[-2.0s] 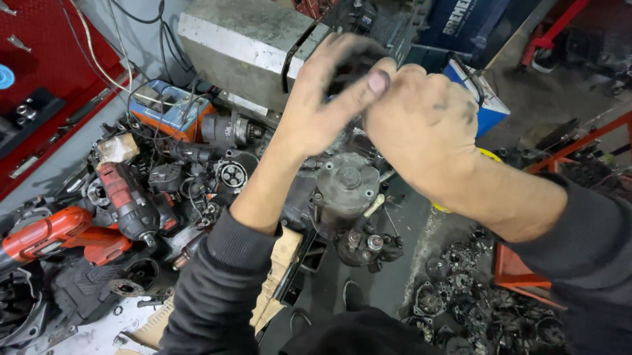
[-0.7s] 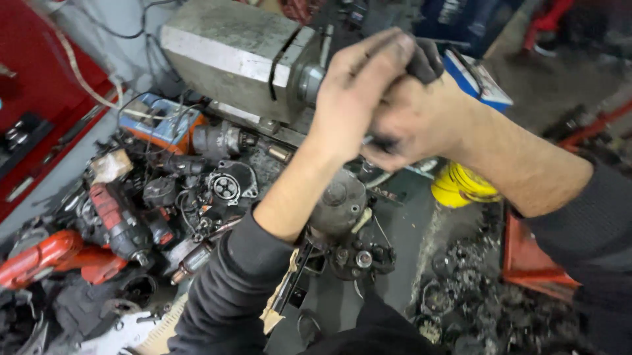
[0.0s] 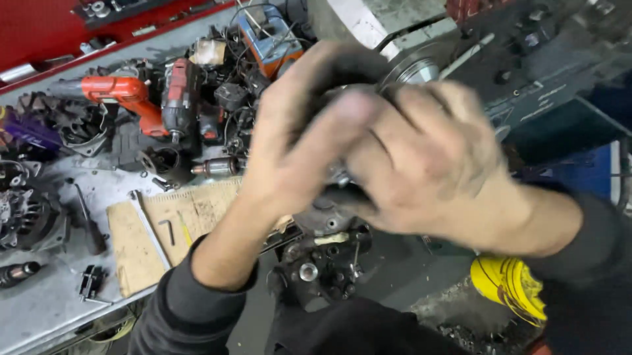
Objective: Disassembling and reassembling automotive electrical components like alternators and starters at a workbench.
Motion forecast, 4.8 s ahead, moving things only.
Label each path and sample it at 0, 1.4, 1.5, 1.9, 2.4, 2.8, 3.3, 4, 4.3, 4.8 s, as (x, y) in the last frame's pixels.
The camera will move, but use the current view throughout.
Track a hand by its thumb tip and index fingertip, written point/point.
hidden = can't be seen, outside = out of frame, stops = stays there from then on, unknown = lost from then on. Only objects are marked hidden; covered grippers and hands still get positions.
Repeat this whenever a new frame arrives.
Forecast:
metal T-handle socket wrench: (344, 174) (375, 194) (372, 196) (374, 169) (365, 141) (365, 183) (349, 158) (407, 159) (408, 145) (335, 105)
left hand: (357, 116)/(370, 78) (324, 229)/(312, 163) (323, 230)/(312, 164) (324, 231)/(313, 163) (317, 211)/(319, 164) (316, 211)/(323, 164) (312, 221)/(323, 165) (320, 214)/(332, 162) (319, 218)/(328, 155) (266, 74)/(448, 58)
right hand: (320, 196)/(342, 125) (360, 246)/(387, 223) (417, 247)/(415, 208) (397, 178)/(356, 138) (368, 134)/(395, 154) (350, 148)/(387, 173) (402, 206)/(353, 185) (473, 133)/(429, 132) (432, 108)/(435, 113) (334, 158)/(343, 128)

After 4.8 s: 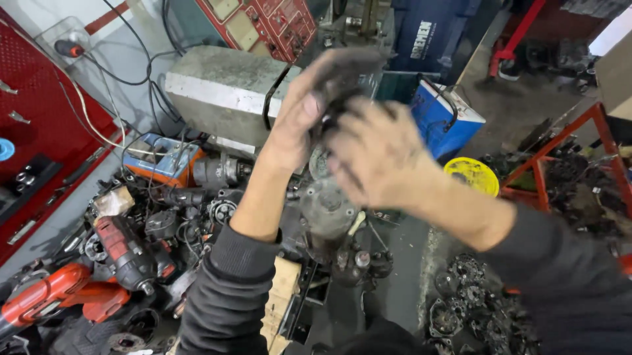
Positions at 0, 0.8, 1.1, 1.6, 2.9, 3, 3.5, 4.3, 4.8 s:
metal T-handle socket wrench: (326, 123) (396, 112) (340, 139) hidden (366, 165) (371, 164) (360, 167) (335, 173) (375, 148)
left hand: (314, 111)/(365, 67) (381, 171)/(330, 123) (356, 196)/(346, 186) (350, 203)/(349, 188) (376, 179)/(375, 147) (377, 177)/(374, 147) (385, 143)/(377, 136) (343, 105)/(387, 97) (403, 155)/(333, 106)
right hand: (334, 162)/(332, 137) (393, 136)/(366, 142) (366, 167)/(315, 123) (312, 169)/(332, 142) (375, 159)/(358, 134) (380, 165)/(364, 142) (389, 172)/(403, 88) (315, 170)/(327, 147) (408, 147)/(384, 152)

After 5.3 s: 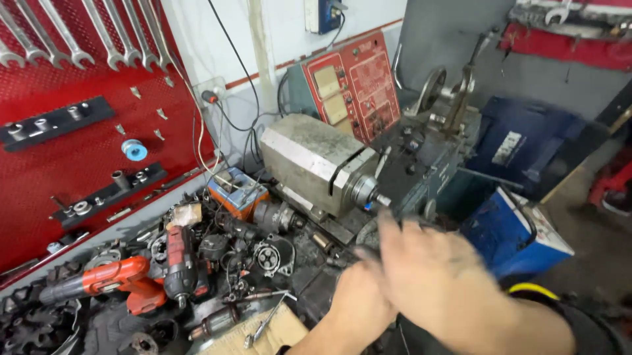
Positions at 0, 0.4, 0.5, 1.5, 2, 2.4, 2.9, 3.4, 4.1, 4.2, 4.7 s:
metal T-handle socket wrench: hidden hidden hidden (387, 230) (412, 258) (405, 242) (429, 242) (423, 256) (456, 255) (462, 266) (445, 259)
left hand: (404, 283)/(391, 267) (389, 295)/(392, 281) (392, 295)/(390, 278) (414, 288)/(401, 258) (362, 270)/(361, 247) (360, 268)/(356, 254) (416, 247)/(408, 216) (444, 286)/(443, 237) (439, 242)/(427, 231) (450, 273)/(434, 251) (454, 245)/(446, 219)
right hand: (369, 251)/(384, 225) (351, 280)/(378, 246) (368, 293)/(389, 257) (378, 242)/(395, 223) (379, 253)/(406, 252) (469, 255)/(422, 237) (474, 246)/(421, 223) (458, 264)/(442, 225) (428, 270)/(423, 252) (422, 285)/(415, 263) (431, 273)/(457, 238)

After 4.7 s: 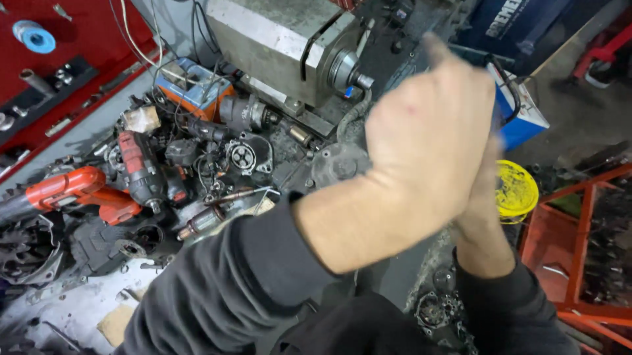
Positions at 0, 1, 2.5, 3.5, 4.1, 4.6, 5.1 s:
metal T-handle socket wrench: (437, 121) (397, 106) (368, 121) (412, 91) (406, 87) hidden hidden
left hand: (451, 98)/(444, 64) (372, 80)/(353, 43) (340, 147)/(341, 135) (390, 125)/(359, 45) (405, 147)/(387, 138) (394, 148)/(394, 135) (378, 147)/(382, 135)
right hand: (418, 141)/(453, 94) (400, 66)/(398, 45) (338, 116)/(374, 126) (445, 44)/(398, 86) (389, 81)/(415, 84) (387, 78)/(411, 48) (357, 107)/(358, 68)

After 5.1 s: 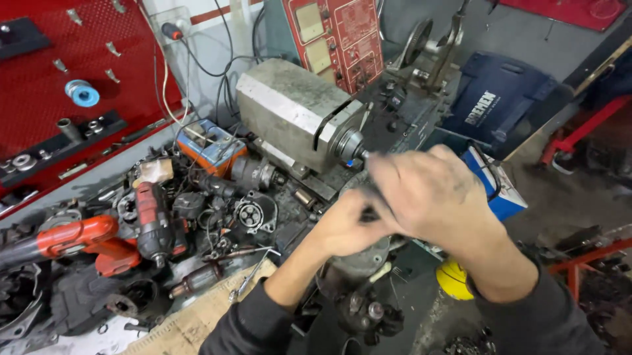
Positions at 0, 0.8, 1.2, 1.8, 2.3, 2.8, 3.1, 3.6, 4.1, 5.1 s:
metal T-handle socket wrench: hidden hidden hidden hidden hidden (429, 203) (408, 163) (427, 199) (415, 176) (423, 191)
left hand: (392, 224)/(394, 213) (378, 230)/(383, 213) (379, 229)/(388, 208) (392, 232)/(396, 218) (400, 226)/(406, 204) (409, 228)/(399, 209) (403, 230)/(395, 209) (409, 237)/(403, 215) stops
right hand: (380, 192)/(385, 164) (393, 230)/(388, 200) (379, 213)/(383, 203) (408, 171)/(412, 163) (375, 194)/(402, 178) (442, 202)/(427, 183) (417, 186)/(417, 156) (422, 199)/(427, 201) (418, 181)/(399, 146) (431, 163)/(414, 158)

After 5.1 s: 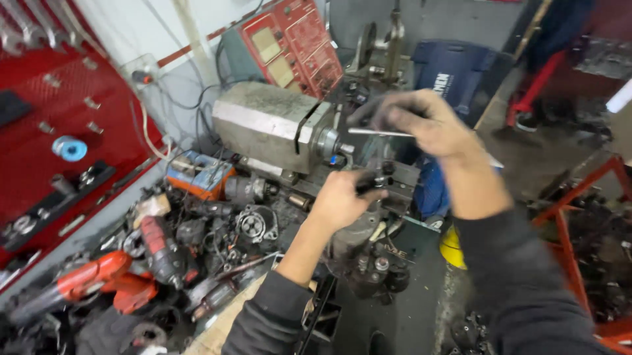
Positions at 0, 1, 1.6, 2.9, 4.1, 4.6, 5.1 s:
metal T-handle socket wrench: (381, 143) (369, 135) hidden (389, 136) (384, 143) (410, 147) (375, 142)
left hand: (384, 193)/(376, 177) (382, 197)/(372, 179) (362, 188)/(371, 171) (379, 164)/(390, 105) (382, 171)/(404, 141) (408, 151)/(400, 138) (379, 117)/(374, 133)
right hand: (380, 117)/(369, 121) (375, 144)/(377, 131) (368, 159)/(379, 154) (401, 160)/(396, 136) (399, 122)/(383, 117) (389, 162)/(381, 155) (394, 151)/(396, 119)

